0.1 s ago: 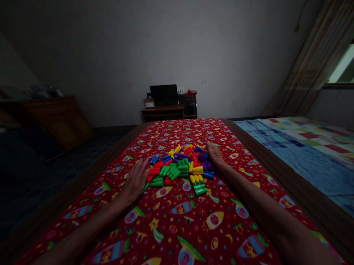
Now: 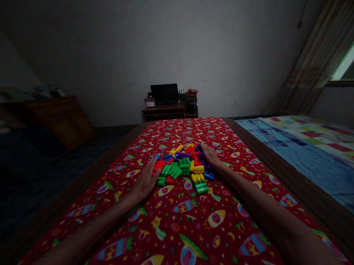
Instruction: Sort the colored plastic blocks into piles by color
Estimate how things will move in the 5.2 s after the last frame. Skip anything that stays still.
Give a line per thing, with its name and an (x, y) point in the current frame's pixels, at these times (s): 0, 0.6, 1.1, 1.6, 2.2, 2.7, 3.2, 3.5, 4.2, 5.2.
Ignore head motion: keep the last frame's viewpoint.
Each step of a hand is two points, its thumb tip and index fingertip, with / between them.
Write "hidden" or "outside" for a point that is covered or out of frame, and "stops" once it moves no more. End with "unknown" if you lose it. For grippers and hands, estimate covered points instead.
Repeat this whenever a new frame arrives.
yellow plastic block: hidden hidden hidden hidden (194, 140) (221, 136) (228, 138) (228, 138) (228, 138) hidden
yellow plastic block: hidden hidden hidden hidden hidden (194, 140) (194, 140) (195, 139) (231, 135) (231, 135)
left hand: (158, 171)/(158, 158) (212, 201)/(220, 192) (190, 174)/(198, 170) (165, 152)/(166, 147) (155, 144)/(159, 142) (155, 145)/(160, 146) (155, 146)/(161, 146) stops
right hand: (200, 143)/(195, 149) (208, 140)/(199, 143) (201, 145)/(197, 151) (196, 147)/(193, 145) (204, 145)/(200, 141) (220, 137)/(222, 138) (203, 136)/(200, 131) (196, 140)/(195, 137) (190, 135)/(188, 133) (211, 132)/(209, 130)

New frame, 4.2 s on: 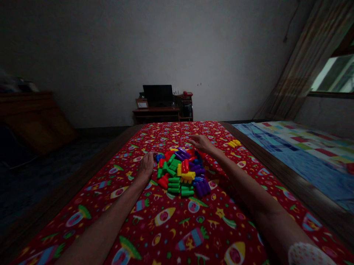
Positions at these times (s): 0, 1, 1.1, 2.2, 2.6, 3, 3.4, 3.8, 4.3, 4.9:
yellow plastic block: hidden (212, 141) (213, 141) (223, 142) stops
yellow plastic block: hidden (182, 149) (182, 149) (193, 137) hidden hidden hidden hidden hidden hidden
yellow plastic block: (179, 170) (179, 170) (179, 170) (179, 170) (179, 170) (179, 170) (177, 170) (205, 143) (236, 151) (236, 151)
yellow plastic block: hidden (174, 150) (174, 150) (174, 150) (174, 150) (174, 150) (174, 150) (174, 150) (174, 150) (182, 143)
right hand: (190, 141)/(188, 139) (214, 138)/(211, 136) (220, 137)/(216, 135) (195, 139)/(196, 145) (227, 136)/(225, 137) (177, 154)/(173, 151) (180, 171)/(176, 168) (207, 139)/(206, 140) (198, 139)/(195, 141) (182, 145)/(182, 144)

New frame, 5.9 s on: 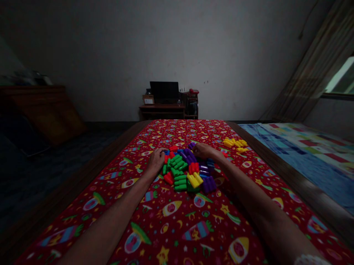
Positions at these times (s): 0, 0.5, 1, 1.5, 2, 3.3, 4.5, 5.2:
right hand: (194, 154)/(194, 156) (224, 139)/(225, 139) (204, 208)/(198, 203) (234, 143)/(233, 142) (190, 179)/(188, 172) (195, 168)/(193, 164) (225, 145)/(222, 145) (237, 140)/(237, 138)

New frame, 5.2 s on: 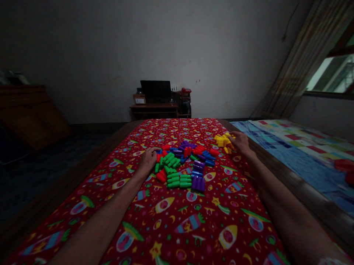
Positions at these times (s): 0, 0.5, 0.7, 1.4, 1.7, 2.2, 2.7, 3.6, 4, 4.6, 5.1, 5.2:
red plastic block: hidden hidden hidden hidden hidden hidden (198, 165) (200, 141) stops
red plastic block: hidden hidden hidden hidden hidden hidden (185, 170) (185, 170) (185, 170) (184, 167) (203, 143) (203, 143)
purple plastic block: (199, 184) (199, 184) (199, 184) (199, 184) (199, 184) (198, 188) (199, 217) stops
green plastic block: (186, 181) (186, 181) (186, 181) (186, 181) (186, 181) (186, 188) (183, 195) stops
green plastic block: (174, 180) (174, 180) (174, 180) (174, 180) (174, 180) (173, 185) (169, 193) stops
right hand: (228, 137)/(227, 134) (230, 142)/(231, 136) (229, 150)/(228, 144) (205, 144)/(202, 146) unknown

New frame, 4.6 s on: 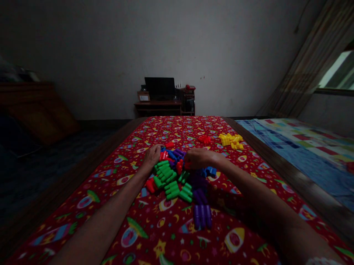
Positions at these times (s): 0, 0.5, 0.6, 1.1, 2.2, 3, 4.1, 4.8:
red plastic block: (188, 165) (207, 142) (207, 142) (207, 142) hidden hidden hidden hidden
red plastic block: (179, 167) (179, 167) (179, 167) (179, 167) (179, 167) (213, 140) hidden hidden
red plastic block: (164, 156) (164, 156) (164, 156) (164, 156) (164, 156) (164, 156) (162, 156) (182, 138)
right hand: (190, 165)/(191, 167) (209, 134)/(205, 132) (204, 135)/(198, 134) (169, 148)/(164, 146) (184, 155)/(182, 155) (214, 137)/(214, 139) (167, 160)/(165, 162) (184, 142)/(187, 146)

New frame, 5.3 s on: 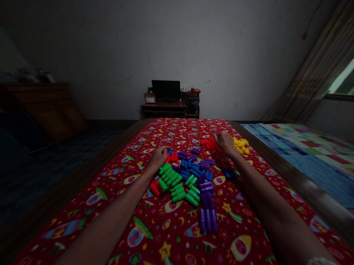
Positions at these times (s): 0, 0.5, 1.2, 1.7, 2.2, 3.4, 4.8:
red plastic block: (174, 157) (190, 147) (208, 136) hidden hidden hidden hidden
red plastic block: (168, 159) (168, 159) (168, 160) (169, 145) hidden hidden hidden
red plastic block: (155, 189) (155, 189) (155, 189) (155, 189) (155, 189) (163, 149) hidden
left hand: (165, 150)/(171, 149) (162, 146)/(167, 144) (168, 150)/(167, 148) (170, 147)/(169, 139) (164, 144)/(165, 142) unknown

